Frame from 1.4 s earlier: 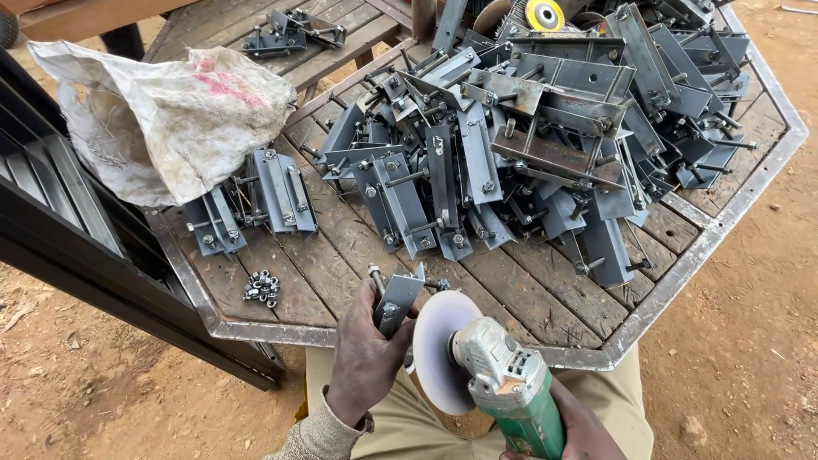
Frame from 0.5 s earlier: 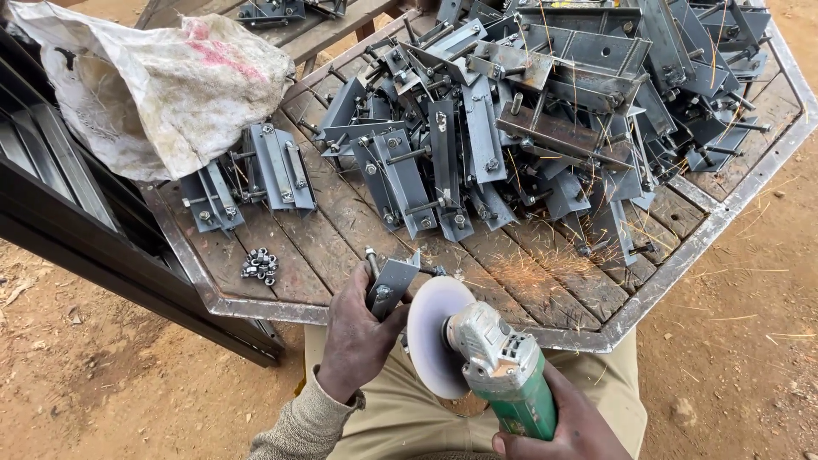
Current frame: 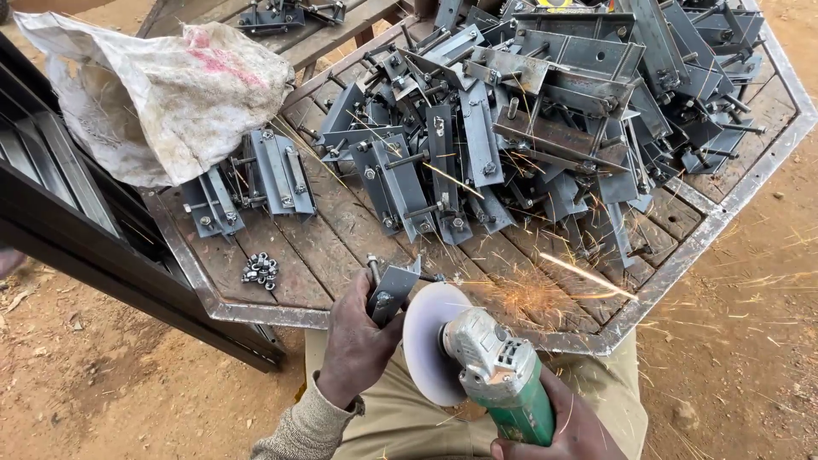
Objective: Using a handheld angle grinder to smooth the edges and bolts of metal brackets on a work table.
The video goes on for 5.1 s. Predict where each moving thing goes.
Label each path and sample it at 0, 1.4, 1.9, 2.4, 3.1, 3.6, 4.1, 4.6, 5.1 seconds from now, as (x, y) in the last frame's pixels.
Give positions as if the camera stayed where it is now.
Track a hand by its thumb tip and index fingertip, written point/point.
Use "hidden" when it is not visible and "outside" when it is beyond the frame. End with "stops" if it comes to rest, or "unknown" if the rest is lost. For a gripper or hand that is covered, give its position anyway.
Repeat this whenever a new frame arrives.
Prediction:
green angle grinder: (491, 363) (501, 350) (508, 344) (517, 343) (514, 341) (528, 340) (546, 332) (515, 351) (495, 356)
gray metal bracket with bolts: (395, 290) (393, 293) (386, 295) (383, 299) (388, 293) (392, 266) (375, 276) (399, 260) (425, 271)
left hand: (419, 306)/(396, 293) (412, 320)/(398, 293) (414, 313)/(395, 290) (411, 316)/(393, 290) (417, 319)/(401, 293) (401, 285)/(391, 274) (399, 307)/(405, 279) (383, 271)/(385, 271) (408, 292)/(409, 294)
right hand: (491, 447)/(499, 353) (498, 430)/(504, 353) (503, 422)/(512, 355) (513, 422)/(522, 350) (510, 420)/(523, 354) (521, 417)/(534, 348) (537, 412)/(545, 355) (512, 442)/(510, 391) (494, 447)/(493, 367)

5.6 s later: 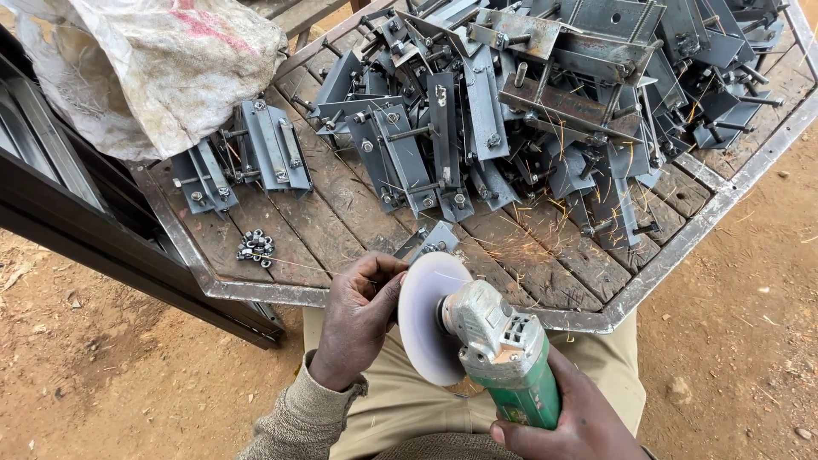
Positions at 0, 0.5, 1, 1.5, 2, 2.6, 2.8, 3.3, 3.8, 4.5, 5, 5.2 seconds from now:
green angle grinder: (495, 337) (491, 336) (502, 329) (502, 332) (500, 333) (522, 334) (536, 323) (533, 333) (522, 338) (517, 335) (511, 343) (504, 348)
gray metal bracket with bolts: (429, 248) (429, 247) (419, 249) (415, 249) (413, 251) (393, 257) (394, 260) (384, 256) (351, 268) (341, 236) (413, 258) (414, 264)
left hand: (410, 274)/(408, 278) (408, 274)/(406, 282) (401, 277)/(399, 280) (400, 279)/(396, 278) (401, 280)/(401, 285) (394, 272)/(394, 277) (420, 302)/(375, 243) (371, 271)/(371, 263) (342, 232)/(356, 235) (372, 260)/(376, 268) (386, 280)/(388, 268) (390, 289)/(395, 272)
right hand: (495, 428)/(493, 341) (491, 428)/(491, 341) (500, 420)/(499, 354) (500, 425)/(500, 345) (497, 424)/(495, 349) (516, 422)/(522, 347) (524, 413)/(528, 352) (522, 421)/(526, 351) (515, 428)/(518, 365) (509, 424)/(522, 368) (505, 436)/(512, 370) (499, 441)/(503, 369)

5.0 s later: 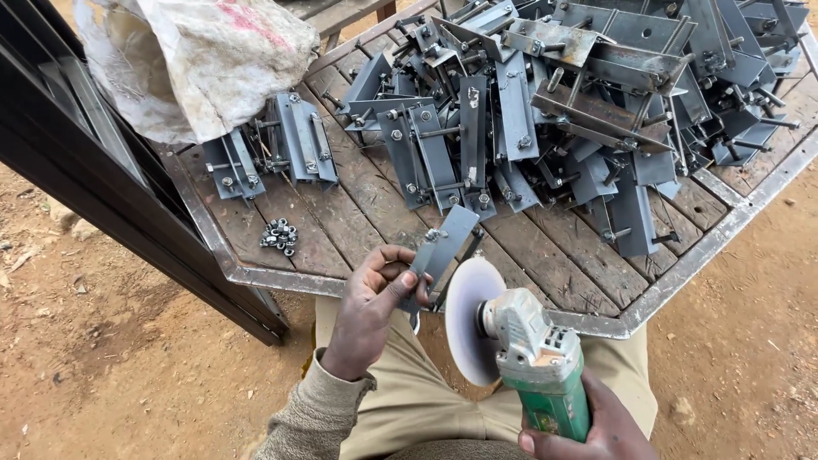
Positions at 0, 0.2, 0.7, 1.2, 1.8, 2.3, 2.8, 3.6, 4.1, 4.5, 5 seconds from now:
green angle grinder: (530, 345) (524, 349) (516, 352) (513, 352) (524, 349) (515, 354) (513, 356) (523, 347) (547, 337) (547, 338) (534, 343)
gray metal bracket with bolts: (441, 254) (442, 259) (453, 262) (453, 264) (451, 278) (452, 269) (453, 271) (419, 262) (384, 265) (385, 266) (386, 253)
left hand: (414, 274)/(416, 262) (418, 282)/(422, 267) (422, 297)/(426, 280) (421, 298)/(425, 285) (421, 304)/(426, 292) (419, 297)/(424, 286) (419, 304)/(424, 291) (399, 273)/(397, 262) (384, 277)/(363, 266) (401, 282)/(384, 297) (405, 275)/(391, 288)
right hand: (524, 435)/(530, 372) (518, 439)/(522, 371) (515, 442)/(513, 362) (514, 443)/(508, 374) (521, 437)/(520, 358) (517, 445)/(512, 371) (512, 447)/(507, 366) (520, 435)/(525, 355) (538, 423)/(541, 359) (540, 425)/(542, 362) (529, 431)/(530, 367)

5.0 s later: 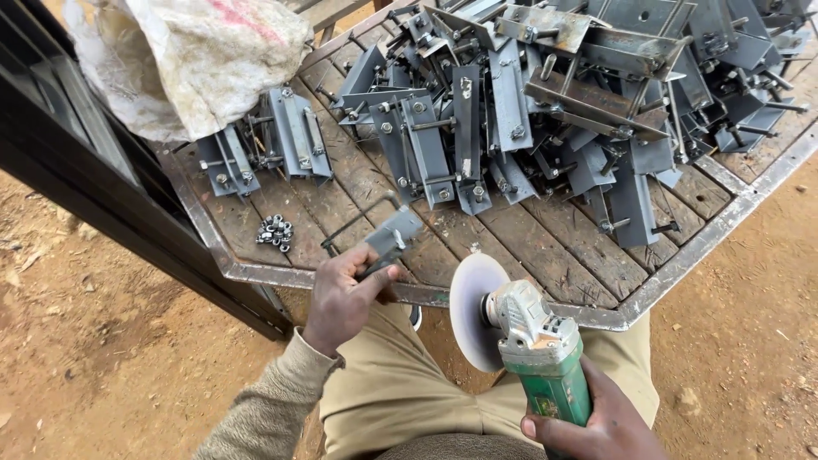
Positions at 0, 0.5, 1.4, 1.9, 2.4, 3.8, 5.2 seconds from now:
green angle grinder: (532, 335) (531, 336) (557, 332) (538, 333) (522, 337) (512, 347) (513, 345)
gray metal bracket with bolts: (381, 245) (393, 242) (401, 266) (374, 266) (382, 273) (384, 282) (383, 282)
left hand: (400, 268)/(387, 281) (424, 278)/(431, 273) (413, 269)/(396, 228) (406, 252)/(407, 247) (416, 254)/(414, 255) (417, 270)/(411, 268) (416, 273)/(410, 273)
right hand: (525, 422)/(528, 358) (526, 422)/(530, 354) (544, 411)/(558, 368) (533, 415)/(536, 350) (521, 422)/(521, 344) (514, 433)/(515, 348) (512, 428)/(519, 345)

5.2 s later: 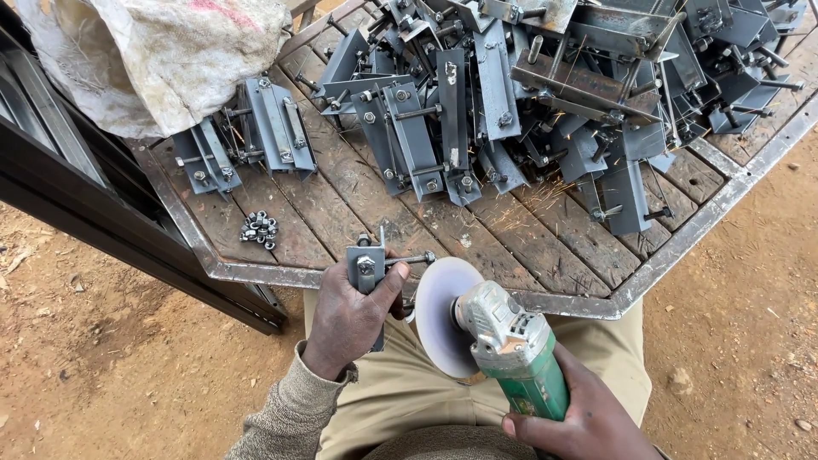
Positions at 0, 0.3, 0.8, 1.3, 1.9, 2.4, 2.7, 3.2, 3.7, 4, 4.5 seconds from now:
green angle grinder: (504, 336) (501, 336) (500, 342) (496, 349) (489, 330) (498, 313) (500, 318) (500, 321) (495, 332) (506, 349) (524, 325)
gray metal bracket with bolts: (368, 277) (368, 278) (361, 285) (365, 286) (365, 274) (370, 263) (368, 263) (370, 270) (356, 277) (341, 278) (343, 292)
left hand: (402, 267)/(397, 267) (402, 267)/(397, 268) (383, 260)/(385, 278) (380, 260)/(388, 262) (379, 245)/(389, 247) (384, 232)/(400, 247) (381, 228)/(397, 241) (380, 236)/(393, 245) (365, 242)/(382, 263) (345, 245)/(370, 255) (350, 259)/(372, 259)
right hand: (503, 421)/(510, 336) (503, 420)/(509, 339) (506, 433)/(503, 344) (505, 438)/(491, 346) (498, 422)/(493, 358) (500, 405)/(499, 324) (502, 412)/(501, 351) (500, 418)/(501, 353) (497, 430)/(496, 347) (513, 448)/(509, 361) (521, 418)/(532, 356)

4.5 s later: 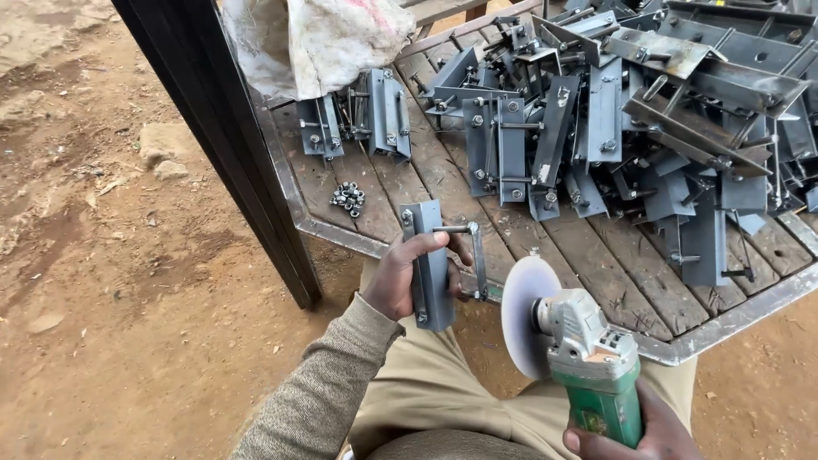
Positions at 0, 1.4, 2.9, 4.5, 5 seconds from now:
green angle grinder: (585, 345) (586, 337) (547, 375) (534, 383) hidden
gray metal bracket with bolts: (432, 264) (456, 263) (425, 236) (444, 245) (448, 247)
left hand: (447, 236)/(463, 243) (451, 222)/(454, 221) (410, 207)/(391, 198) (441, 217)/(419, 212) (452, 218)/(429, 218)
right hand: (568, 430)/(585, 378) (566, 423)/(593, 366) (566, 452)/(582, 369) outside/(570, 367) unknown

